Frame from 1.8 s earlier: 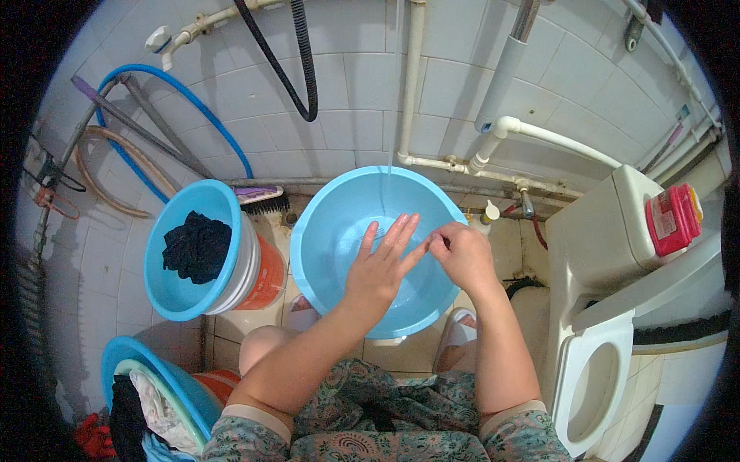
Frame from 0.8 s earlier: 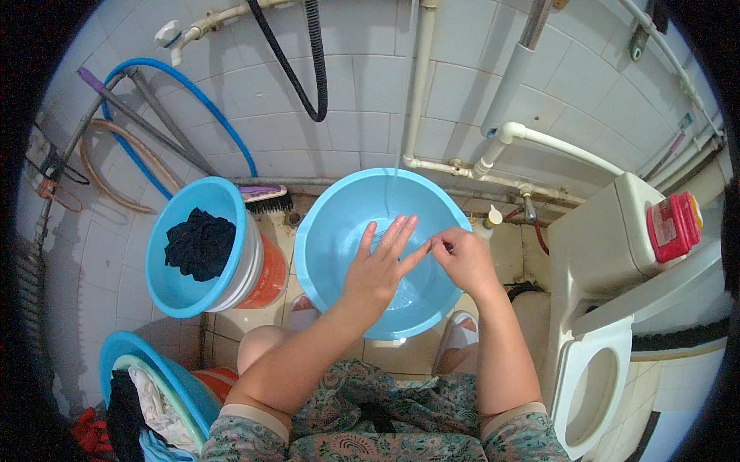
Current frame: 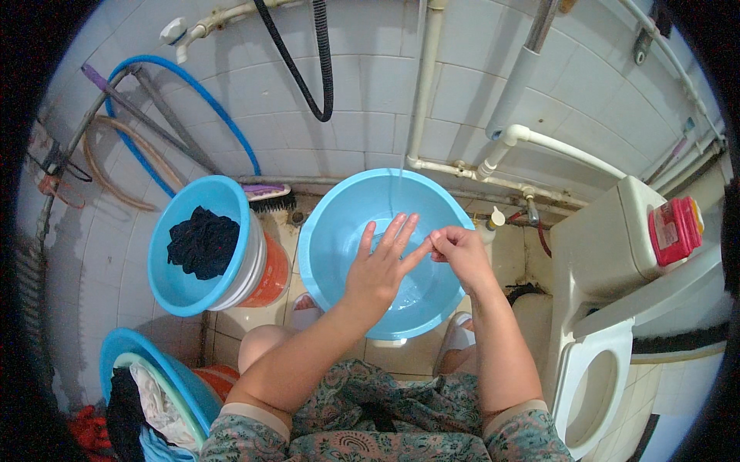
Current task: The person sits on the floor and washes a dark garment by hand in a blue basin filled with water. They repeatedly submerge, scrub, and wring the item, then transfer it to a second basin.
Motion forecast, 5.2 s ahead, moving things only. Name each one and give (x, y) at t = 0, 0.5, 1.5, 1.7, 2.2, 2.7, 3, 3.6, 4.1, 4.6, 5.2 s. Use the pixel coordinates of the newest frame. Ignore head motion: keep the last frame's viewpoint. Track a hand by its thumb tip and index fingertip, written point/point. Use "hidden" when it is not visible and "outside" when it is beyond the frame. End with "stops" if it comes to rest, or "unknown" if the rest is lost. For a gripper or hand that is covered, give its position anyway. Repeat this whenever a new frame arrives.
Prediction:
left hand: (394, 264)/(430, 238) (392, 261)/(427, 236) (408, 242)/(412, 237) (406, 239)/(408, 232) (410, 241)/(418, 236) (412, 241)/(422, 241) (409, 239)/(422, 240) (422, 260)/(434, 262) (423, 272)/(439, 259) (398, 236)/(407, 222) (381, 228)/(382, 215)
right hand: (432, 234)/(427, 242) (436, 225)/(426, 240) (447, 218)/(448, 236) (445, 218)/(446, 236) (443, 220)/(436, 248) (440, 221)/(436, 250) (444, 219)/(438, 250) (449, 218)/(441, 249) (456, 217)/(450, 247) (470, 214)/(464, 234) (465, 216)/(460, 234)

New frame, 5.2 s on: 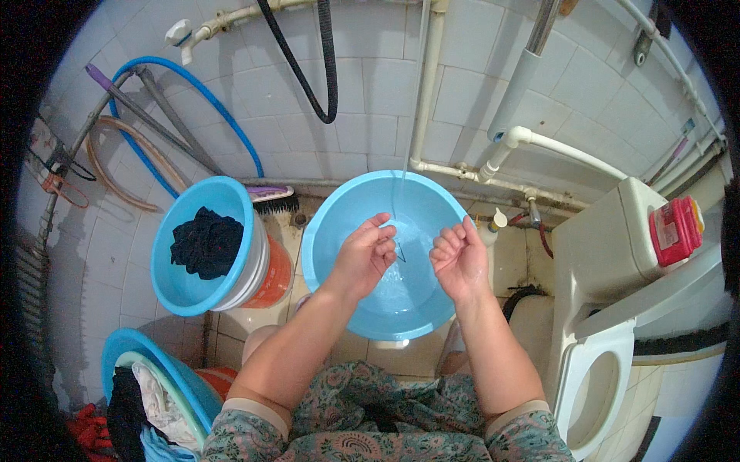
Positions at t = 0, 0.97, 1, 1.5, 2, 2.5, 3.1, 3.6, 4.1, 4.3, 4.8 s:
dark garment: (207, 243) (207, 243) (207, 243) (207, 243) (207, 243) (207, 243) (199, 245) (153, 209) (376, 210) (413, 250) (406, 256)
left hand: (385, 228)/(386, 216) (325, 256)/(313, 225) (325, 257)/(312, 225) (316, 256)/(310, 218) (316, 252)/(312, 224) (320, 223)/(310, 193) (239, 248)/(208, 231) (131, 232)/(137, 214) (309, 200)/(327, 177) (375, 251)/(367, 226) (365, 276)/(363, 254)
right hand: (468, 217)/(463, 235) (483, 234)/(471, 236) (484, 235)/(472, 237) (470, 246)/(463, 249) (470, 243)/(461, 246) (466, 235)/(475, 225) (419, 236)/(420, 222) (395, 242)/(390, 232) (478, 208)/(448, 207) (460, 215)/(454, 209) (446, 237)/(453, 215)

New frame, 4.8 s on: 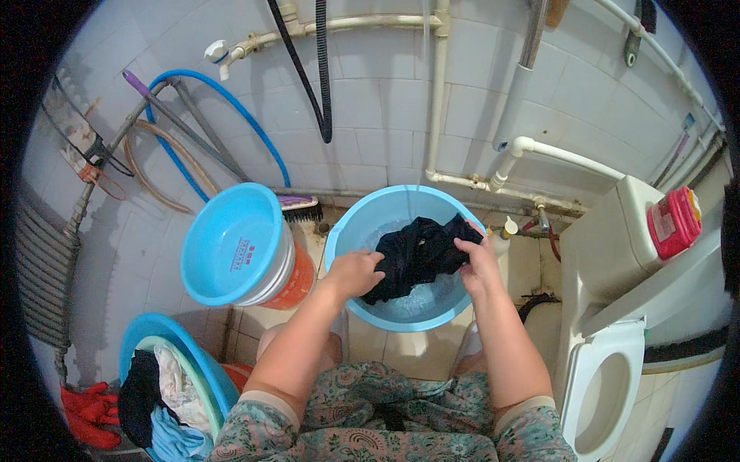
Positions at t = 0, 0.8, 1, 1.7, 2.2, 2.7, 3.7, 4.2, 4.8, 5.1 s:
dark garment: (419, 254) (381, 235) (369, 237) (409, 245) (425, 251) (418, 251) (405, 256) (390, 261) (384, 267) (389, 244)
left hand: (382, 275)/(381, 256) (338, 199)/(327, 173) (322, 198)/(313, 175) (373, 278)/(377, 250) (412, 237)/(410, 232) (394, 218)/(400, 217) (405, 224)/(401, 222) (386, 241)/(381, 236) (376, 223)/(379, 225) (363, 187)/(369, 186)
right hand: (456, 239)/(463, 220) (458, 244)/(459, 243) (441, 249)/(442, 252) (476, 215)/(475, 214) (476, 223)/(473, 223) (455, 239)/(459, 240) (423, 237)/(431, 225) (394, 243)/(401, 226) (376, 249)/(385, 225) (446, 222)/(451, 213)

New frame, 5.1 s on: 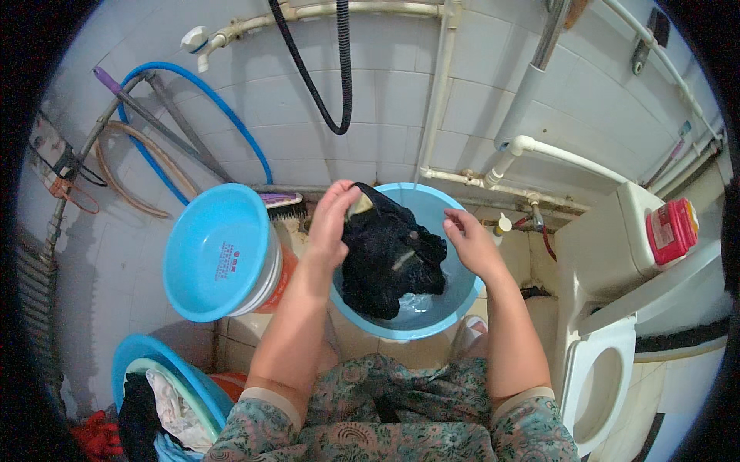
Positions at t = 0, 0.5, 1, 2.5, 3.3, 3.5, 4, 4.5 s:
dark garment: (387, 254) (396, 258) (393, 263) (392, 252) (399, 262) (375, 238) (390, 252) (397, 249)
left hand: (355, 190)/(360, 188) (372, 261)/(376, 229) (352, 222)/(363, 216) (319, 203)/(328, 191) (400, 237)/(401, 209) (340, 201)/(341, 190) (386, 236)/(393, 209) (387, 233)/(377, 188)
right hand: (443, 224)/(446, 214) (453, 255)/(460, 242) (448, 265)/(455, 253) (474, 222)/(474, 207) (419, 244)/(420, 223) (417, 279)/(430, 214) (396, 280)/(439, 199) (398, 279)/(421, 220)

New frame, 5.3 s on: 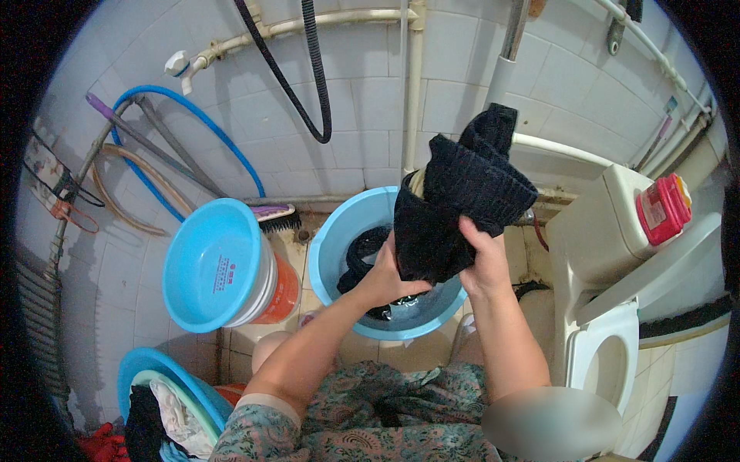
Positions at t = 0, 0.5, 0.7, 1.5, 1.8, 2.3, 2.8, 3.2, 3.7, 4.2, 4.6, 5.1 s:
dark garment: (451, 208) (405, 249) (388, 266) (419, 227) (393, 263) (401, 269) (399, 262) (423, 212) (397, 264) (413, 264) (395, 265) (412, 239)
left hand: (428, 286)/(405, 225) (387, 240)/(399, 237) (352, 229)/(377, 224) (354, 206)/(387, 205) (354, 254)/(340, 259) (347, 256)/(335, 247) (343, 262)/(332, 258) (341, 264)/(331, 254) (339, 260)/(328, 249) (339, 269)/(329, 259) (334, 266)/(327, 255) (339, 262)/(332, 256)
right hand: (459, 221)/(461, 192) (442, 207)/(434, 214) (416, 316)/(419, 264) (466, 206)/(471, 189) (431, 234)/(428, 201) (406, 290)/(401, 246) (441, 226)/(434, 206) (484, 137)/(476, 98) (392, 269)/(371, 241) (384, 266)/(376, 242) (429, 231)/(424, 204) (463, 168)/(467, 144)

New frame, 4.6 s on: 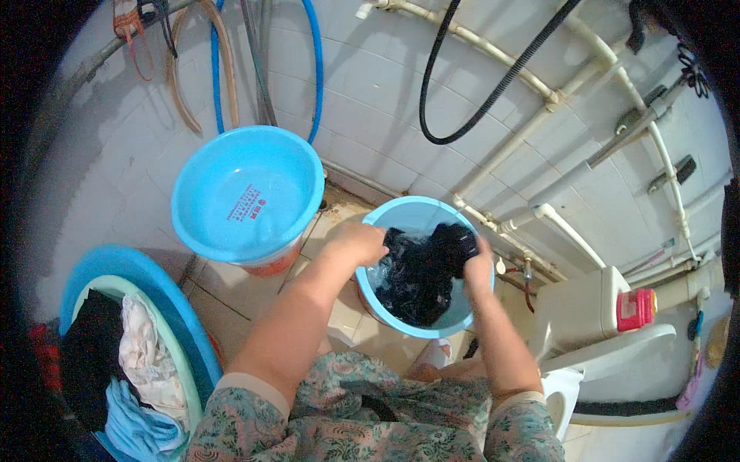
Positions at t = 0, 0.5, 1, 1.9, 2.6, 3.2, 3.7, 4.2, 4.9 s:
dark garment: (422, 271) (464, 257) (417, 271) (448, 267) (423, 273) (434, 277) (418, 282) (490, 254) (431, 279)
left hand: (384, 251)/(376, 237) (391, 249)/(382, 241) (398, 255)/(388, 245) (392, 259)/(386, 246) (389, 251)/(380, 241) (401, 270)/(393, 258) (389, 255)/(381, 246) (394, 257)/(386, 245) (400, 266)/(392, 255)
right hand: (466, 256)/(469, 233) (531, 225)/(538, 209) (424, 294)/(415, 257) (500, 267)/(501, 248) (453, 274)/(455, 241) (397, 274)/(402, 245) (446, 274)/(458, 261) (561, 216)/(546, 209) (398, 284)/(411, 245)

